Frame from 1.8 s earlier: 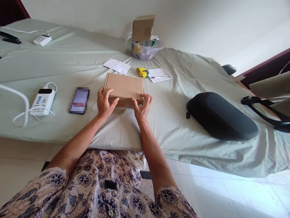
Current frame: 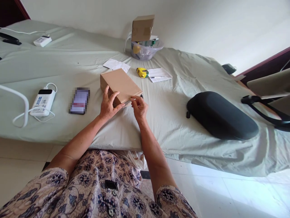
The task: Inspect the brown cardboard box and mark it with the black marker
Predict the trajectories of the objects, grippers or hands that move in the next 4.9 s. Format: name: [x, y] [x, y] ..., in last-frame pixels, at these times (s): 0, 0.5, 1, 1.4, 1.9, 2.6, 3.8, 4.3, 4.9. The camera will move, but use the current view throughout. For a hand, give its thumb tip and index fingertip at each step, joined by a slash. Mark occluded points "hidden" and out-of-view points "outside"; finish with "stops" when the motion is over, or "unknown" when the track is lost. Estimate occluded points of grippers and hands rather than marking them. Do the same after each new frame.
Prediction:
brown cardboard box: [121, 87] [123, 87] [122, 86] [121, 86] [127, 83] [123, 86] [118, 83] [121, 84] [124, 85]
left hand: [124, 105]/[118, 93] [119, 102]/[118, 94] [112, 96]/[114, 92] [108, 94]/[111, 90] [109, 94]/[110, 92] [110, 95]/[110, 95] [120, 100]/[101, 86] [117, 100]/[103, 85] [110, 97]/[106, 83]
right hand: [131, 98]/[131, 98] [141, 95]/[140, 97] [134, 100]/[134, 100] [129, 106]/[131, 107] [136, 98]/[142, 92] [127, 102]/[132, 91] [119, 107]/[119, 101] [119, 105]/[122, 103] [142, 95]/[145, 93]

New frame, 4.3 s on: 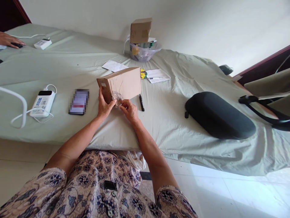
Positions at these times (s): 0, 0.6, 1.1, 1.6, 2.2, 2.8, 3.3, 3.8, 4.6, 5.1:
brown cardboard box: [120, 85] [122, 86] [129, 90] [127, 95] [123, 93] [124, 93] [122, 89] [121, 87] [122, 85] [122, 91]
left hand: [116, 100]/[102, 86] [109, 98]/[105, 84] [111, 104]/[106, 83] [111, 99]/[106, 83] [121, 102]/[108, 92] [113, 96]/[109, 89] [108, 96]/[103, 89] [109, 101]/[104, 96] [111, 95]/[102, 88] [110, 96]/[105, 88]
right hand: [118, 106]/[121, 103] [141, 96]/[144, 94] [152, 94]/[149, 102] [152, 98]/[147, 92] [128, 100]/[138, 99] [142, 97]/[140, 94] [137, 97]/[138, 97] [132, 105]/[134, 104] [133, 98]/[138, 97] [138, 97]/[141, 93]

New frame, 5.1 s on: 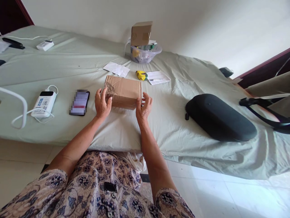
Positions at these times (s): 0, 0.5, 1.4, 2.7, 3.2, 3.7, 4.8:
left hand: [111, 98]/[106, 89] [120, 105]/[123, 97] [107, 97]/[106, 90] [119, 103]/[116, 94] [111, 98]/[112, 91] [110, 98]/[109, 93] [117, 102]/[108, 100]
right hand: [138, 98]/[141, 94] [129, 103]/[125, 99] [138, 99]/[138, 97] [134, 101]/[132, 96] [136, 100]/[136, 98] [131, 104]/[132, 103] [125, 103]/[132, 105]

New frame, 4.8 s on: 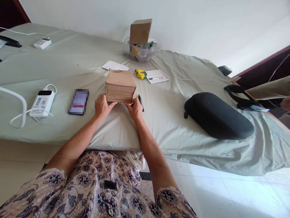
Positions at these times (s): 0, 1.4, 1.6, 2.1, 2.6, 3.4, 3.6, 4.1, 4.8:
brown cardboard box: [121, 87] [109, 85] [110, 85] [117, 88] [123, 89] [122, 87] [124, 87] [126, 87] [126, 85]
left hand: [117, 101]/[107, 99] [119, 103]/[121, 97] [121, 105]/[123, 99] [105, 92]/[98, 83] [114, 98]/[110, 89] [116, 100]/[114, 89] [117, 101]/[116, 91] [115, 101]/[113, 91] [110, 101]/[105, 92]
right hand: [125, 102]/[131, 104] [120, 104]/[124, 93] [123, 103]/[126, 93] [132, 101]/[134, 93] [135, 101]/[138, 90] [126, 102]/[127, 92] [119, 104]/[119, 93] [133, 101]/[138, 89] [136, 101]/[143, 91]

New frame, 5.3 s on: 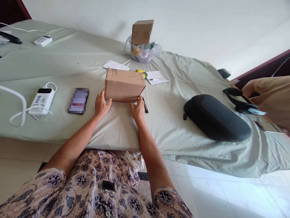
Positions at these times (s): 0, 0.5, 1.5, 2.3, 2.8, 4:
brown cardboard box: [125, 85] [123, 86] [123, 85] [121, 89] [121, 88] [119, 90]
left hand: [111, 99]/[104, 91] [115, 101]/[101, 86] [115, 98]/[101, 86] [106, 96]/[102, 91] [108, 97]/[103, 93] [105, 91]/[98, 89]
right hand: [131, 104]/[139, 94] [126, 102]/[141, 93] [139, 98]/[143, 92] [135, 98]/[139, 94] [128, 101]/[135, 99] [137, 98]/[137, 99]

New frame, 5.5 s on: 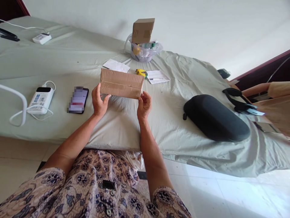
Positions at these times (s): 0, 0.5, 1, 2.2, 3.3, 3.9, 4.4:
brown cardboard box: [122, 84] [119, 87] [119, 87] [125, 87] [127, 87] stops
black marker: hidden hidden hidden hidden hidden [151, 97] [116, 104]
left hand: [109, 95]/[99, 84] [104, 91]/[99, 85] [104, 94]/[99, 88] [107, 98]/[105, 97] [110, 98]/[107, 89] [110, 100]/[109, 89] [110, 100]/[110, 91]
right hand: [140, 98]/[141, 93] [138, 99]/[137, 97] [136, 99]/[136, 99] [133, 103]/[137, 103] [139, 105]/[138, 102] [150, 102]/[148, 97] [112, 113]/[112, 102]

